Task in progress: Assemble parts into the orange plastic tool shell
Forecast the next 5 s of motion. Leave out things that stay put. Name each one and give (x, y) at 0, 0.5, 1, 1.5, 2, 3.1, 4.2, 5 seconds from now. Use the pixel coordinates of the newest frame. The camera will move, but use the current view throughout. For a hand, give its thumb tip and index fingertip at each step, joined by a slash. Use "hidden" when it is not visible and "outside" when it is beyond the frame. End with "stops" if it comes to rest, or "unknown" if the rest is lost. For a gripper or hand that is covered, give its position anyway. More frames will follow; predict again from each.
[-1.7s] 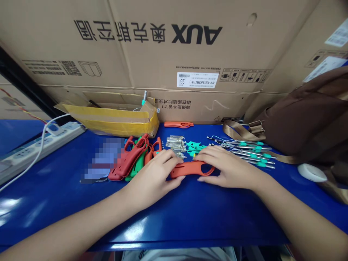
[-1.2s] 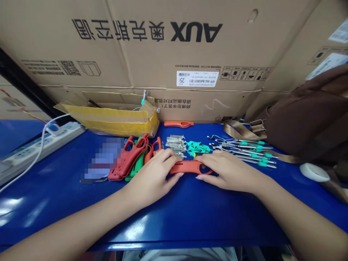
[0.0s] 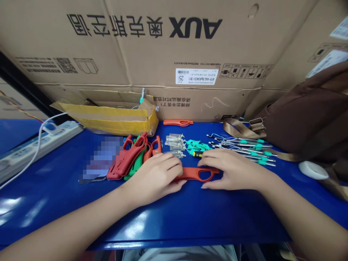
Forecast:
orange plastic shell half (outer face): (190, 173) (190, 173) (190, 181) (194, 180) (190, 170) (193, 168) (193, 170) (195, 163)
orange plastic shell half (inner face): hidden (191, 177) (191, 170) (206, 153) (195, 186) (197, 185) (195, 189) (194, 180)
left hand: (186, 181)/(180, 178) (187, 184)/(185, 166) (184, 179)/(185, 161) (183, 185)/(184, 177) (184, 173)/(185, 173) (184, 180)/(184, 183) (187, 194)/(185, 186) (184, 185)/(182, 181)
right hand: (203, 188)/(201, 170) (206, 185)/(199, 172) (203, 166)/(199, 168) (219, 148)/(214, 148) (201, 179)/(200, 179) (209, 181)/(212, 180) (203, 147)/(203, 145) (250, 139)/(242, 137)

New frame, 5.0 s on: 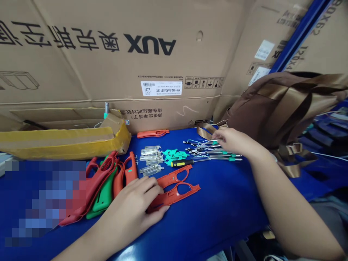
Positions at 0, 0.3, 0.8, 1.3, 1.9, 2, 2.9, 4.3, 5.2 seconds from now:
metal nozzle rod with wires: hidden hidden (211, 123) (178, 160) (176, 167) (176, 168) (176, 179) (193, 184) (192, 186)
left hand: (163, 204)/(161, 199) (162, 203)/(160, 199) (161, 203)/(161, 198) (162, 191)/(159, 177) (156, 184)/(157, 171) (157, 183)/(158, 170) (164, 192)/(163, 179) (165, 201)/(172, 192) (164, 201)/(169, 192)
right hand: (219, 141)/(213, 140) (216, 140)/(213, 139) (214, 125)/(211, 126) (186, 160)/(180, 157) (184, 167)/(178, 168) (184, 168)/(180, 170) (177, 177)/(188, 177) (200, 183)/(199, 185) (194, 187)/(195, 189)

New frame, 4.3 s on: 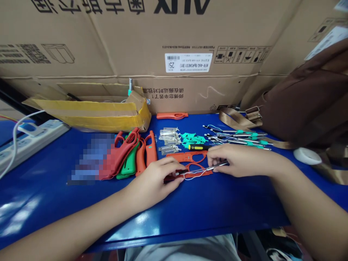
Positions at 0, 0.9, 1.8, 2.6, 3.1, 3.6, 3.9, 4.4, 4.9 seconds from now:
metal nozzle rod with wires: (211, 168) (209, 170) (207, 172) (210, 170) (199, 174) (196, 171) (196, 171) (196, 172) (198, 174)
left hand: (181, 178)/(189, 171) (180, 178)/(185, 171) (179, 178)/(185, 171) (179, 179)/(185, 170) (182, 174)/(182, 173) (179, 168)/(183, 168) (179, 170)/(184, 170) (183, 171)/(187, 173) (181, 180)/(185, 173)
right hand: (217, 168)/(216, 170) (211, 171)/(211, 173) (209, 172)/(207, 170) (201, 162)/(206, 162) (199, 174)/(201, 174) (196, 171)/(203, 173) (194, 168)/(198, 170) stops

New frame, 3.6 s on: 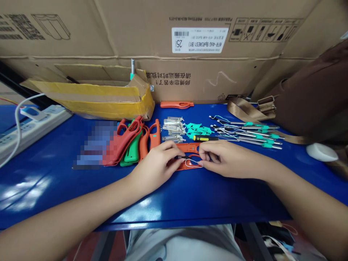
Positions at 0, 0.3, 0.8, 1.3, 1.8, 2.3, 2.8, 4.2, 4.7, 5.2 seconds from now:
metal nozzle rod with wires: (201, 162) (200, 162) (200, 163) (202, 165) (205, 165) (210, 164) (212, 163) (216, 164) (217, 163) (210, 165)
teal plastic trigger: hidden hidden hidden hidden hidden hidden hidden (205, 130) (207, 126) (192, 154)
left hand: (183, 159)/(187, 158) (183, 160)/(188, 161) (187, 162)/(191, 164) (185, 171)/(189, 164) (183, 170)/(189, 163) (183, 169)/(188, 160) (183, 169)/(188, 163) (183, 169)/(188, 163) (183, 165)/(189, 161) (187, 159)/(191, 143)
right hand: (201, 162)/(208, 165) (198, 158)/(202, 161) (198, 158)/(203, 161) (199, 158)/(204, 162) (207, 161)/(204, 165) (213, 168)/(206, 166) (211, 166)/(210, 170) (210, 131)/(208, 129) (212, 127)/(212, 131) (197, 155)/(200, 160)

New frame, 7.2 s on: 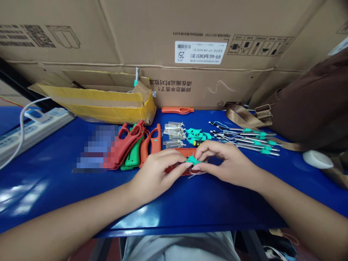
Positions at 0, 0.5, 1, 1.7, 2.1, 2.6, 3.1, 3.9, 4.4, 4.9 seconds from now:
teal plastic trigger: (193, 161) (199, 164) (198, 167) (196, 165) (193, 167) (193, 169) (192, 168) (194, 168) (192, 165) (194, 167)
left hand: (189, 166)/(190, 168) (186, 170)/(189, 163) (182, 169)/(187, 168) (183, 167)/(187, 167) (182, 167)/(187, 167) (185, 172)/(189, 168) (188, 181)/(188, 169) (186, 177)/(194, 166) stops
right hand: (194, 169)/(197, 161) (209, 163)/(208, 171) (208, 166)/(210, 173) (206, 166)/(206, 173) (203, 169)/(204, 175) (203, 170)/(202, 176) (202, 170)/(200, 175) (204, 170)/(201, 175) (202, 169)/(201, 173) (197, 169)/(202, 171)

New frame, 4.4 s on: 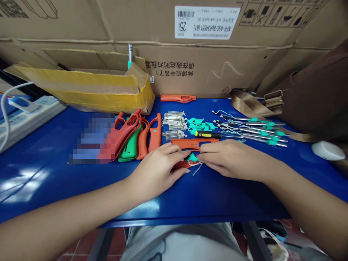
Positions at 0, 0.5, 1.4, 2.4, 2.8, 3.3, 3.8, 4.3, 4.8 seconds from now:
orange plastic shell half (inner face): (188, 163) (190, 163) (193, 161) (194, 159) (195, 160) (192, 161) (188, 161) stops
metal nozzle rod with wires: (200, 165) (203, 165) (207, 162) (206, 160) (206, 160) (202, 162) (203, 161) (204, 162) (207, 162)
small clear gas tank: hidden hidden hidden hidden hidden hidden (175, 136) (180, 134) (190, 151)
left hand: (187, 169)/(192, 153) (190, 169)/(197, 158) (187, 167)/(196, 157) (185, 166)/(196, 162) (186, 166)/(195, 162) (188, 167)/(192, 164) (164, 135)/(168, 134) (173, 138)/(176, 137) (188, 153)/(187, 156)
right hand: (204, 161)/(202, 165) (199, 161)/(204, 163) (213, 165)/(212, 168) (208, 159)/(215, 161) (210, 156)/(213, 160) (206, 160)/(210, 163) (205, 160)/(203, 161) (204, 160)/(209, 163) (197, 150)/(199, 155)

